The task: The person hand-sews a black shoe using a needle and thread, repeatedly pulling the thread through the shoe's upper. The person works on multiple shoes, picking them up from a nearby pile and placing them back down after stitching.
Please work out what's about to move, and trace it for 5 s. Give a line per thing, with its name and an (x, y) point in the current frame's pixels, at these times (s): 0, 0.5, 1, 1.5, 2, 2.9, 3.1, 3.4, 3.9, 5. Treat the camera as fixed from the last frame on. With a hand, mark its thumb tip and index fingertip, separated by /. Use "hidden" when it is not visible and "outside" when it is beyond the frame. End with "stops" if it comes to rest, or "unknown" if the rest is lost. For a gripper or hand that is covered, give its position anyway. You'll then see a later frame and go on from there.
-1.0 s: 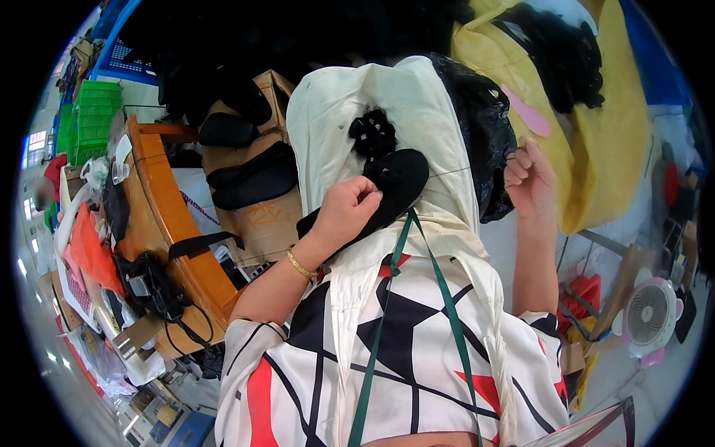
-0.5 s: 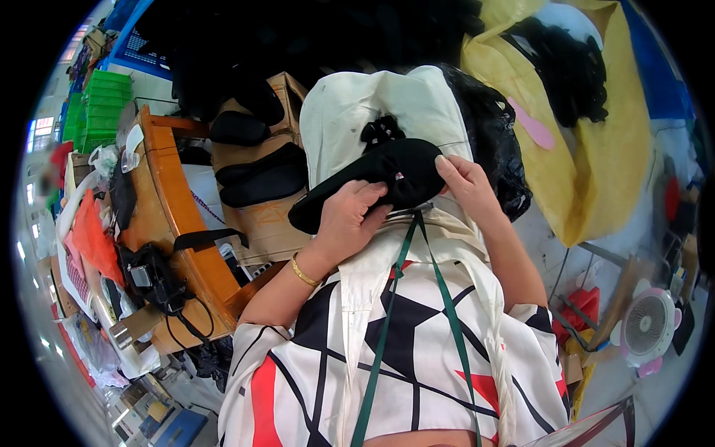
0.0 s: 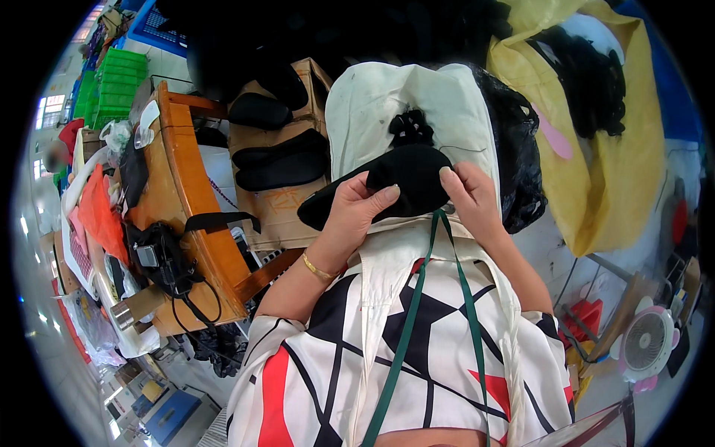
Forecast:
black shoe with bow: (382, 187) (395, 151) hidden hidden hidden hidden hidden hidden hidden hidden
small black bow with pink gem: hidden hidden hidden hidden (394, 127) (406, 184) (411, 189) (426, 192) (447, 208) (427, 200)
needle with black thread: (458, 154) (483, 141) (504, 130) (460, 136) (445, 131) (420, 162) (451, 168) (464, 180) (463, 194) (436, 194)
left hand: (399, 187)/(402, 173) (402, 180)/(398, 168) (363, 133)/(350, 128) (375, 130)/(361, 126) (388, 127)/(380, 133) (407, 190)/(409, 182) (409, 194)/(411, 186) (423, 199)/(427, 189) (440, 213)/(447, 206) (421, 204)/(429, 189)
right hand: (444, 174)/(458, 188) (454, 163)/(448, 168) (521, 116)/(509, 115) (456, 150)/(450, 152) (428, 157)/(434, 143) (424, 178)/(424, 175) (451, 189)/(451, 179) (471, 193)/(471, 160) (477, 207)/(468, 167) (451, 199)/(444, 195)

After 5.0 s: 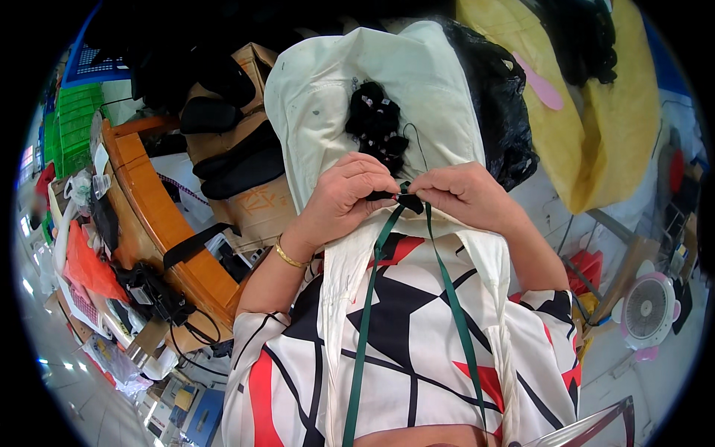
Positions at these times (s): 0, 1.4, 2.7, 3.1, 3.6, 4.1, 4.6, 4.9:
black cloth shoe: (226, 77) (226, 77) (226, 77) (226, 77) (226, 77) (215, 69) (307, 146) (312, 162)
small black bow with pink gem: (397, 199) (397, 210) (383, 189) (334, 159) (362, 133) (383, 120) (409, 113) (395, 133)
needle with black thread: (407, 190) (407, 199) hidden (475, 136) (452, 139) (433, 143) (416, 146) (389, 142)
left hand: (391, 204)/(396, 188) (396, 217)/(398, 204) (395, 194)/(393, 181) (343, 159)/(339, 154) (350, 133)/(349, 127) (245, 80)/(244, 82) (302, 234)/(293, 236) (326, 222)/(327, 202)
right hand: (424, 194)/(416, 190) (418, 207)/(408, 206) (396, 205)/(392, 201) (519, 112)/(509, 123) (391, 138)/(387, 127) (398, 131)/(401, 122) (422, 129)/(421, 126) (411, 149)/(408, 143)

